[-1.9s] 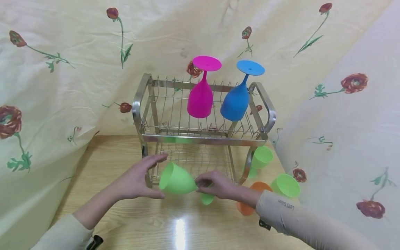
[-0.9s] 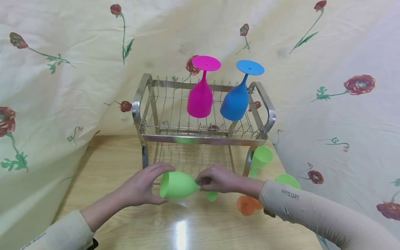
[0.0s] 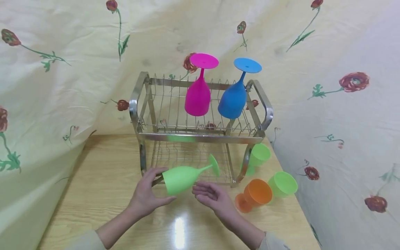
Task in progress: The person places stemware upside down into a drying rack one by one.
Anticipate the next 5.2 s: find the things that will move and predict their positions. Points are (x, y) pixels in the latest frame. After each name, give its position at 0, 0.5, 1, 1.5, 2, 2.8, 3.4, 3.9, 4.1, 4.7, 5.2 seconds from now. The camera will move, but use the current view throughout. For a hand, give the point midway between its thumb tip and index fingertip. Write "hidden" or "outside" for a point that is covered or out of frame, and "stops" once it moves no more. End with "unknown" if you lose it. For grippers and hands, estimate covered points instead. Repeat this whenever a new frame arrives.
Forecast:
green plastic goblet: (186, 177) (190, 177) (189, 175) (190, 173) (193, 177) (198, 165) (180, 84) (157, 81) (158, 84) (160, 91) (161, 91)
left hand: (178, 185) (184, 186) (186, 187) (187, 187) (181, 184) (137, 103) (141, 103) stops
right hand: (203, 190) (205, 176) (202, 172) (199, 171) (202, 173) (209, 163) (186, 82) (162, 77) (161, 82) (163, 88) (166, 88)

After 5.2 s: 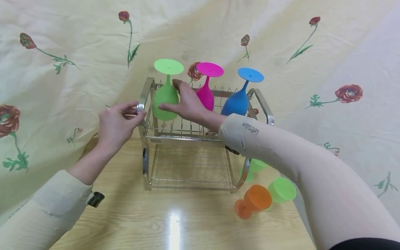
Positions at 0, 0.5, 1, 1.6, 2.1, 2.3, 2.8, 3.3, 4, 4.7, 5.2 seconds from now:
orange plastic goblet: (254, 201) (254, 201) (254, 201) (254, 201) (254, 201) (254, 201) (254, 201) (257, 199) (236, 197) (200, 183) (197, 180)
left hand: (149, 108) (150, 110) (143, 108) (125, 135) (129, 160) (131, 164) (136, 169) (139, 171) (149, 180) (177, 192) (184, 188)
right hand: (172, 93) (178, 100) (207, 119) (267, 155) (275, 179) (276, 185) (272, 197) (267, 198) (246, 194) (213, 179) (211, 176)

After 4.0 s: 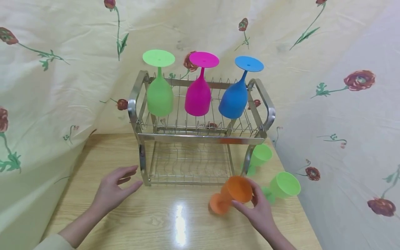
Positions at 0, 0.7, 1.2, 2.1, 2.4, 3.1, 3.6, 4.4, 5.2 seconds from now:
orange plastic goblet: (233, 193) (195, 179) (192, 176) (187, 175) (178, 181) (178, 185) (178, 188) (179, 178) (176, 183)
left hand: (145, 176) (174, 187) (180, 183) (180, 183) (169, 182) (167, 175) (168, 175) (167, 175) (177, 170)
right hand: (245, 190) (209, 175) (207, 171) (207, 172) (206, 176) (190, 179) (188, 188) (187, 180) (184, 182)

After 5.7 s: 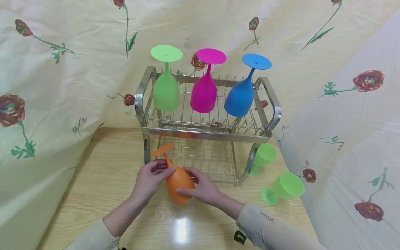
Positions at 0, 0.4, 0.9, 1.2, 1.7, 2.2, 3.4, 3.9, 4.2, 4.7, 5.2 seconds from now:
orange plastic goblet: (177, 179) (177, 178) (176, 178) (175, 179) (172, 175) (170, 172) (173, 155) (170, 157) (171, 159) stops
left hand: (179, 165) (180, 169) (180, 172) (180, 172) (176, 169) (175, 169) (181, 156) (179, 157) (179, 160) (179, 161) (177, 166)
right hand: (185, 179) (185, 178) (184, 179) (184, 179) (191, 180) (228, 169) (283, 109) (284, 108) (284, 108) (284, 108) (289, 116)

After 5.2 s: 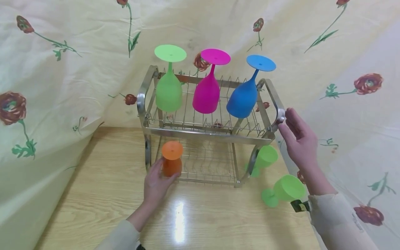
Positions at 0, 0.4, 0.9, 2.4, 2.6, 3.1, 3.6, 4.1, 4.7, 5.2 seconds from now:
green plastic goblet: (284, 190) (284, 190) (284, 190) (285, 190) (280, 190) (260, 189) (223, 181) (198, 178) (193, 175) (190, 174)
left hand: (179, 166) (171, 175) (149, 165) (143, 171) (144, 172) (147, 175) (159, 181) (178, 183) (187, 180) (184, 185)
right hand: (291, 118) (303, 145) (304, 172) (302, 188) (296, 186) (276, 185) (238, 176) (215, 173) (210, 169) (209, 169)

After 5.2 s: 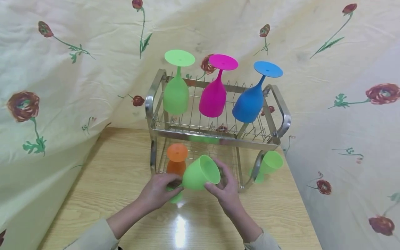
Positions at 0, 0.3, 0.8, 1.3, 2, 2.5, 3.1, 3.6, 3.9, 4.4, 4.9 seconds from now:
green plastic goblet: (196, 176) (186, 180) (176, 183) (177, 184) (183, 185) (182, 183) (184, 183) (182, 183) stops
left hand: (189, 187) (178, 187) (166, 185) (167, 185) (171, 179) (178, 202) (179, 189) (179, 179) (182, 179) stops
right hand: (214, 172) (214, 176) (205, 182) (198, 185) (203, 190) (202, 190) (204, 189) (202, 189) (200, 189) (199, 190) (196, 191)

